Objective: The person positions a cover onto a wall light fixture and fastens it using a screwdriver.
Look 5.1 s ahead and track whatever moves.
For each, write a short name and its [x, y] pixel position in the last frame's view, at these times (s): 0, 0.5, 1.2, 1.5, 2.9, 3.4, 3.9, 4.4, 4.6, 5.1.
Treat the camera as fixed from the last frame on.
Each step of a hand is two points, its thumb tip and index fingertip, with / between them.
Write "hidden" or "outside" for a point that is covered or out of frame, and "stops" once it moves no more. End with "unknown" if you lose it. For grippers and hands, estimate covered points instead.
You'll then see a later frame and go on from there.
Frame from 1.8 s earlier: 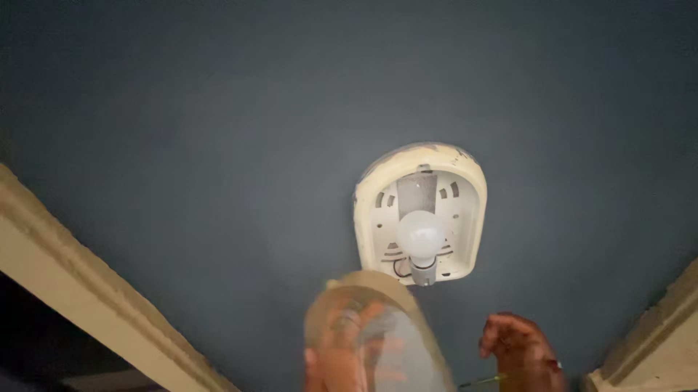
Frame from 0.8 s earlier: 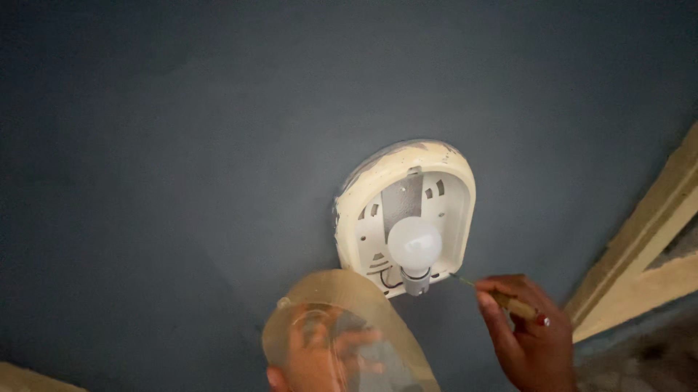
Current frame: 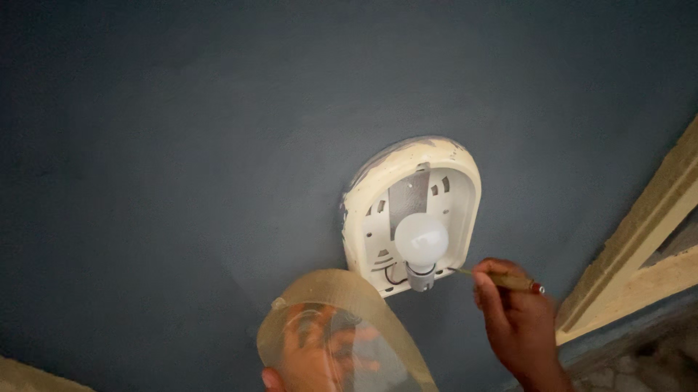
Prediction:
translucent plastic lamp cover: [341, 339] [346, 343] [326, 349] [324, 352] [318, 351] [316, 354] [301, 357] [295, 365] [300, 361] [283, 339]
yellow tester screwdriver: [501, 280] [502, 275] [448, 325] [429, 318] [418, 315] [426, 317] [416, 326] [415, 326] [405, 307] [432, 279]
left hand: [263, 370]/[294, 305] [268, 366]/[298, 303] [252, 379]/[285, 310] [245, 387]/[278, 314] [242, 388]/[271, 316] outside/[269, 317] outside/[250, 321] outside/[237, 328] outside/[241, 324] outside/[209, 291]
right hand: [482, 274]/[476, 277] [488, 272]/[478, 281] [430, 324]/[426, 310] [415, 326]/[405, 307] [404, 318]/[404, 301] [405, 318]/[406, 301] [396, 323]/[393, 305] [393, 321]/[392, 308] [385, 304]/[386, 297] [402, 275]/[405, 264]

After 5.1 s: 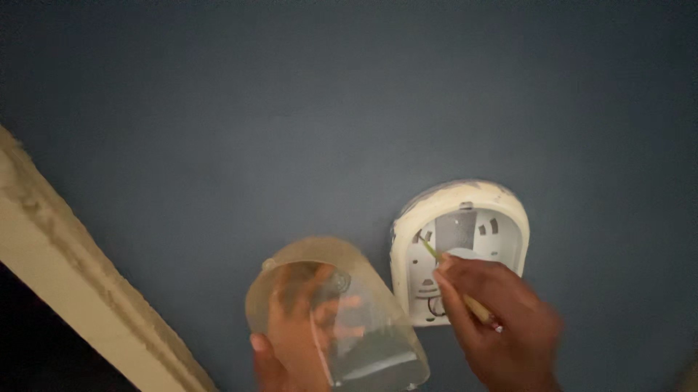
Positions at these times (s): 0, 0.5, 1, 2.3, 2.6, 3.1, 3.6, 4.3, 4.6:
translucent plastic lamp cover: [333, 318] [335, 309] [331, 306] [337, 305] [335, 303] [336, 309] [339, 319] [428, 351] [460, 357]
yellow tester screwdriver: [464, 292] [497, 280] [509, 269] [528, 270] [533, 287] [513, 338] [517, 331] [524, 353] [526, 362]
left hand: [253, 331]/[285, 268] [255, 316]/[290, 250] [251, 318]/[283, 248] [269, 315]/[296, 255] [266, 313]/[300, 257] [271, 314]/[301, 264] [268, 323]/[303, 274] [339, 351]/[381, 298] [374, 336]/[412, 302]
right hand: [438, 283]/[442, 274] [463, 270]/[475, 258] [488, 262]/[500, 251] [507, 259]/[512, 257] [516, 280]/[525, 274] [498, 326]/[506, 322] [499, 318]/[508, 315] [494, 347]/[493, 330] [474, 341]/[490, 310]

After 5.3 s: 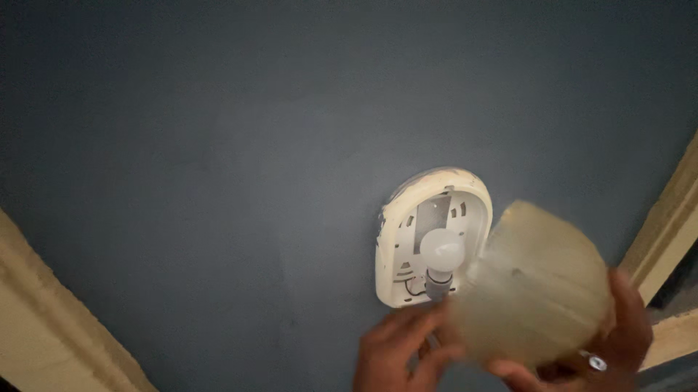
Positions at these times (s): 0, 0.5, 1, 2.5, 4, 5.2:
translucent plastic lamp cover: [531, 285] [497, 246] [462, 251] [471, 257] [462, 253] [463, 250]
yellow tester screwdriver: [589, 358] [602, 336] [556, 334] [537, 330] [521, 325] [522, 320]
left hand: [456, 355]/[453, 303] [426, 287]/[419, 238] [445, 324]/[400, 248] [458, 334]/[425, 260] [425, 310]/[435, 296] [436, 313]/[434, 292]
right hand: [512, 345]/[612, 276] [516, 310]/[584, 241] [491, 318]/[539, 245] [491, 314]/[517, 262] [488, 308]/[541, 258] [483, 306]/[499, 267]

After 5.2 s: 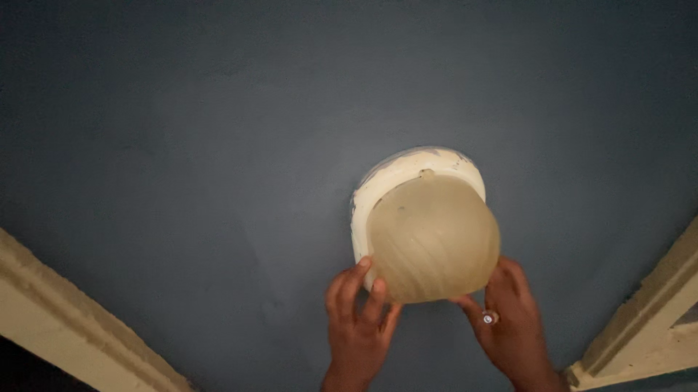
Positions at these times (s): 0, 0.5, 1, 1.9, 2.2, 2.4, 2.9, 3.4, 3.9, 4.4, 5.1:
translucent plastic lamp cover: [433, 240] [434, 246] [419, 236] [415, 230] [424, 231] [427, 237] [434, 246] [430, 245] [432, 241] [439, 245] [432, 240]
yellow tester screwdriver: [491, 317] [493, 331] [491, 314] [492, 315] [495, 311] [492, 318] [487, 324] [492, 333] [487, 322] stops
left hand: [403, 302]/[384, 279] [422, 313]/[378, 279] [427, 310]/[384, 263] [428, 290]/[397, 226] [435, 295]/[393, 224] [425, 312]/[367, 239] [411, 312]/[383, 282] [417, 313]/[377, 278] [409, 312]/[376, 282] [421, 316]/[379, 264] [416, 309]/[368, 261]
right hand: [453, 299]/[473, 259] [453, 308]/[477, 263] [456, 288]/[468, 259] [469, 285]/[481, 253] [465, 287]/[488, 247] [455, 292]/[479, 253] [456, 304]/[475, 270] [450, 300]/[472, 282] [454, 298]/[477, 278] [456, 299]/[490, 274] [452, 299]/[487, 271]

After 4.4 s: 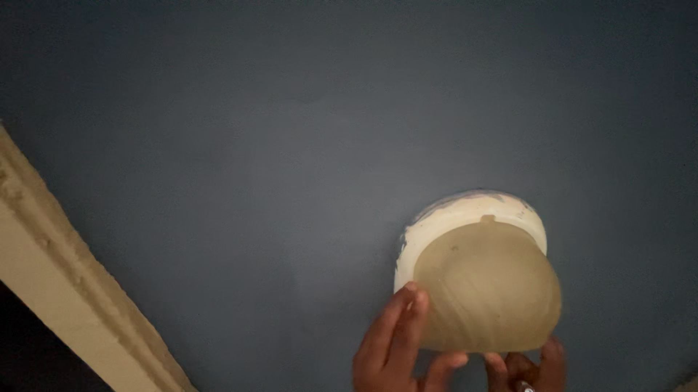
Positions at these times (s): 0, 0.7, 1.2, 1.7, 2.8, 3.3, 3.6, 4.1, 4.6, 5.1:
yellow tester screwdriver: [523, 387] [525, 382] [526, 381] outside hidden [591, 263] [561, 243] [548, 231] [538, 201] [549, 205]
left hand: [462, 365]/[420, 303] [454, 356]/[408, 297] [444, 356]/[420, 316] outside/[417, 367] outside [525, 368]/[501, 301] [524, 363]/[499, 298] [519, 366]/[497, 301] [517, 372]/[494, 306] [511, 372]/[491, 303]
right hand: [491, 346]/[530, 323] [486, 346]/[527, 319] [489, 351]/[522, 329] [521, 385]/[530, 368] outside [524, 253]/[524, 234] [505, 236]/[510, 216] [501, 238]/[513, 221] [496, 220]/[508, 207] [511, 219]/[516, 220]

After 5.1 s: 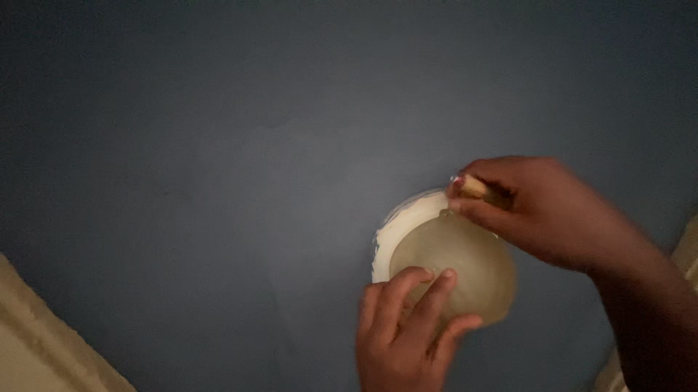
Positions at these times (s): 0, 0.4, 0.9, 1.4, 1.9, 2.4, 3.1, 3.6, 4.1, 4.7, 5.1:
translucent plastic lamp cover: [452, 272] [460, 269] [473, 283] [472, 281] [491, 288] [491, 288] [491, 288] [491, 288] [491, 288] [488, 285] [481, 290]
yellow tester screwdriver: [476, 187] [611, 338] [563, 368] [561, 343] [582, 391] outside outside outside [636, 255] [620, 282] [589, 261]
left hand: [482, 327]/[453, 276] [471, 343]/[436, 295] [455, 356]/[439, 337] [454, 366]/[416, 337] outside/[369, 337] outside/[365, 333] outside/[357, 241] outside/[391, 240] [370, 389]/[421, 231] outside/[417, 232] [437, 384]/[408, 215]
right hand: [451, 204]/[456, 205] [535, 313]/[543, 292] [515, 331]/[522, 318] [520, 330]/[517, 315] [608, 349]/[544, 346] outside/[593, 391] outside outside [662, 264]/[613, 244] [643, 299]/[586, 266] [618, 275]/[564, 251]

